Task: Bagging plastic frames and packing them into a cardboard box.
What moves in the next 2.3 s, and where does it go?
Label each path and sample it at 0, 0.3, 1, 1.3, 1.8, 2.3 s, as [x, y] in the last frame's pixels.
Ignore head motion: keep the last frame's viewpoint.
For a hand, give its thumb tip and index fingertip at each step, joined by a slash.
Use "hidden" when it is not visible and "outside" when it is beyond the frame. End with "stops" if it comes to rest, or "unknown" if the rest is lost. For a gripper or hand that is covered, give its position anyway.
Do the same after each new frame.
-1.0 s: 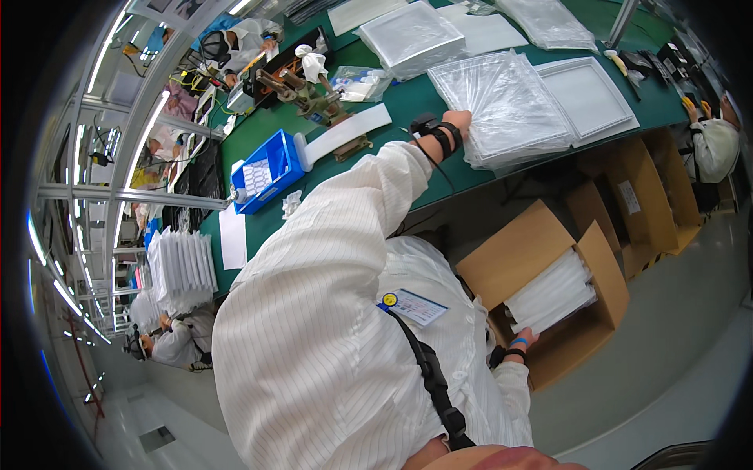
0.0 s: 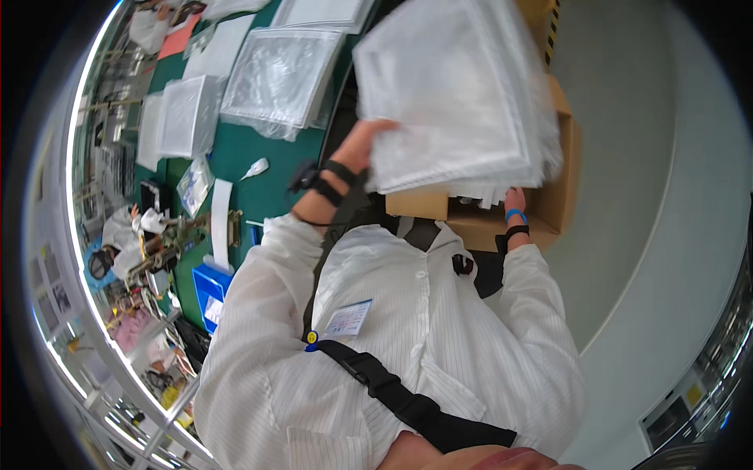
stack of bagged white plastic frames: [453, 96] [547, 189] [550, 200] [547, 192] [571, 179] [536, 162]
left hand: [392, 128]/[400, 126] [502, 185]/[507, 181] [515, 190]/[517, 189] [512, 187]/[512, 185] [508, 170]/[511, 175] [497, 175]/[502, 179]
right hand: [508, 189]/[511, 183] [517, 208]/[513, 206] [590, 225]/[578, 218] [574, 213]/[581, 207] [580, 206]/[597, 199] [530, 180]/[548, 173]

